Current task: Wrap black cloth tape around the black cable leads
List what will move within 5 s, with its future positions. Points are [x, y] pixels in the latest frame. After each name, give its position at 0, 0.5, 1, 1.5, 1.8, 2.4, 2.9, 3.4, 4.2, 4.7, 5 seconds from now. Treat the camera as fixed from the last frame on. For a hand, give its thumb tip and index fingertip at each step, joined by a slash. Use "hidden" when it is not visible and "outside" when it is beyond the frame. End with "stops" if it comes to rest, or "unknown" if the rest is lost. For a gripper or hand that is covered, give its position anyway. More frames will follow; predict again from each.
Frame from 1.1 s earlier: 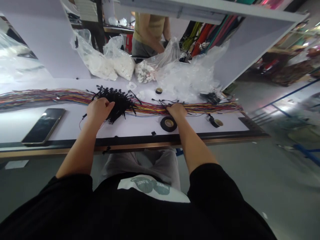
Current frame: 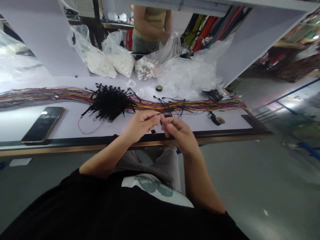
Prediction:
black cloth tape roll: [167, 119] [167, 119] [167, 119] [167, 121] [163, 126] [165, 132] [169, 129] [167, 133] [170, 116] [167, 130] [165, 140]
black cable lead: [162, 117] [165, 129] [163, 127] [155, 119] [153, 118] [156, 123] [160, 124] [162, 126] [165, 129] [168, 129] [164, 130]
left hand: [163, 116]/[163, 120] [161, 131]/[162, 133] [157, 128]/[159, 129] [152, 121]/[152, 125] [153, 120]/[154, 121] [158, 126]/[158, 128] [158, 123]/[159, 122] [161, 128]/[162, 127] [168, 129]/[162, 121] unknown
right hand: [162, 126]/[159, 124] [170, 121]/[168, 123] [169, 120]/[168, 126] [167, 127]/[165, 119] [164, 131]/[164, 123] [163, 132]/[162, 123] [168, 128]/[164, 128] [162, 128]/[160, 132] [168, 128]/[161, 117] [171, 126]/[166, 127] [167, 127]/[165, 129]

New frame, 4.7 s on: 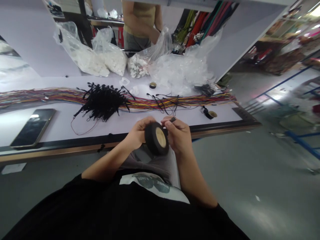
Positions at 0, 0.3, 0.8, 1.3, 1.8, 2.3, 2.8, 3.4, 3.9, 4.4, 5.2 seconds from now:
black cloth tape roll: [161, 126] [159, 135] [147, 116] [155, 115] [156, 112] [158, 134] [156, 113] [155, 143] [155, 118] [148, 121] [158, 120]
black cable lead: [162, 125] [158, 126] [157, 128] [159, 127] [163, 126] [164, 126] [163, 126] [165, 127] [166, 125] [169, 128] [168, 123]
right hand: [165, 121]/[160, 123] [162, 123]/[159, 125] [159, 124]/[160, 126] [162, 122]/[165, 127] [162, 123]/[164, 125] [161, 123]/[165, 127] [162, 123]/[164, 126] [164, 122]/[169, 126] [159, 125]/[160, 126] [162, 125]/[163, 130] [158, 124]/[162, 126]

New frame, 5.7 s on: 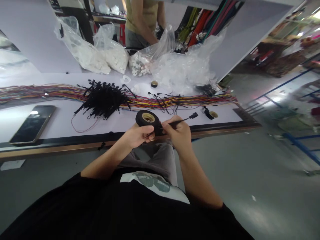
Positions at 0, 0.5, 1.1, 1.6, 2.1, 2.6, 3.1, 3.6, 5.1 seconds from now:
black cloth tape roll: [148, 120] [158, 127] [153, 118] [151, 121] [152, 124] [152, 134] [153, 118] [146, 124] [149, 118]
black cable lead: [172, 123] [172, 121] [175, 124] [174, 127] [178, 128] [178, 125] [178, 126] [181, 122] [184, 135]
left hand: [154, 128]/[152, 129] [158, 130]/[156, 130] [153, 131]/[153, 131] [155, 127]/[157, 124] [153, 121]/[158, 124] [161, 145]/[157, 135] [158, 130]/[154, 128] [159, 142]/[158, 127] [154, 129]/[150, 128]

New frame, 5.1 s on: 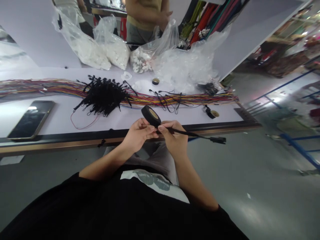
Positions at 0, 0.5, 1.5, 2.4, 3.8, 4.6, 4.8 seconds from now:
black cloth tape roll: [151, 116] [165, 146] [156, 122] [153, 125] [158, 97] [156, 115] [175, 105]
black cable lead: [186, 133] [182, 121] [168, 118] [142, 107] [143, 107] [147, 108] [109, 77]
left hand: [156, 126]/[151, 126] [158, 131]/[151, 132] [154, 123]/[153, 124] [150, 119]/[147, 125] [146, 126]/[145, 127] [137, 120]/[135, 123] [107, 97]/[105, 102]
right hand: [160, 125]/[161, 128] [158, 127]/[162, 132] [155, 123]/[153, 123] [151, 122]/[150, 121] [156, 107]/[154, 111] [147, 111]/[150, 118] [169, 103]/[171, 104]

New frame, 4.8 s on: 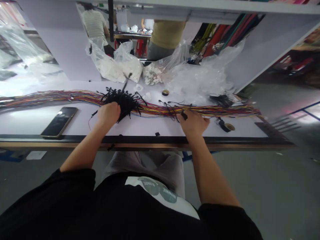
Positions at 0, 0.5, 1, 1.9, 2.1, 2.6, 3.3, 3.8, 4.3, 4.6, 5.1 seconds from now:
black cloth tape roll: [183, 116] [180, 120] [185, 133] [168, 137] [167, 134] [169, 131] [172, 145] [163, 124] [156, 132] [164, 123] [156, 123]
black cable lead: hidden [150, 100] [169, 127] [163, 127] [166, 127] [168, 129] [172, 131] [166, 131] [171, 132] [168, 135] [170, 138]
left hand: [119, 106]/[117, 111] [139, 110]/[138, 109] [169, 129]/[169, 130] [162, 129]/[160, 130] [160, 130]/[163, 130] [163, 131]/[162, 133] [167, 134]/[162, 134] [164, 134]/[161, 134] [164, 152]/[162, 133] [163, 137]/[162, 133] [164, 131]/[163, 127]
right hand: [177, 114]/[180, 115] [173, 116]/[173, 119] [177, 134]/[176, 133] [169, 133]/[166, 125] [167, 136]/[170, 121] [165, 134]/[165, 126] [173, 131]/[171, 133] [166, 130]/[165, 130] [172, 128]/[172, 132] [170, 132]/[172, 135] [166, 133]/[167, 138]

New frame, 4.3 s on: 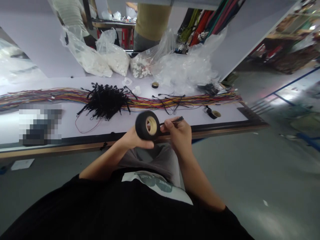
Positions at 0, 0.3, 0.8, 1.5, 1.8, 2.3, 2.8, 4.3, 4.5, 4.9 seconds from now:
black cloth tape roll: [148, 125] [156, 116] [148, 116] [153, 117] [147, 120] [159, 133] [146, 120] [153, 138] [163, 142] [155, 119]
black cable lead: [163, 124] [161, 127] [163, 130] [165, 127] [167, 130] [170, 125] [167, 129] [175, 128] [179, 128] [169, 129]
left hand: [157, 144]/[155, 126] [156, 130]/[155, 126] [156, 123]/[155, 119] [156, 128]/[156, 129] [155, 124]/[156, 128] [158, 131]/[157, 128] [156, 122]/[154, 126] [158, 156]/[159, 130] [160, 142]/[159, 131] [158, 130]/[158, 131]
right hand: [164, 120]/[164, 124] [162, 124]/[164, 127] [158, 126]/[159, 130] [159, 125]/[161, 126] [160, 126]/[162, 130] [162, 124]/[166, 128] [159, 127]/[161, 129] [166, 123]/[168, 127] [164, 125]/[168, 130] [159, 127]/[160, 129]

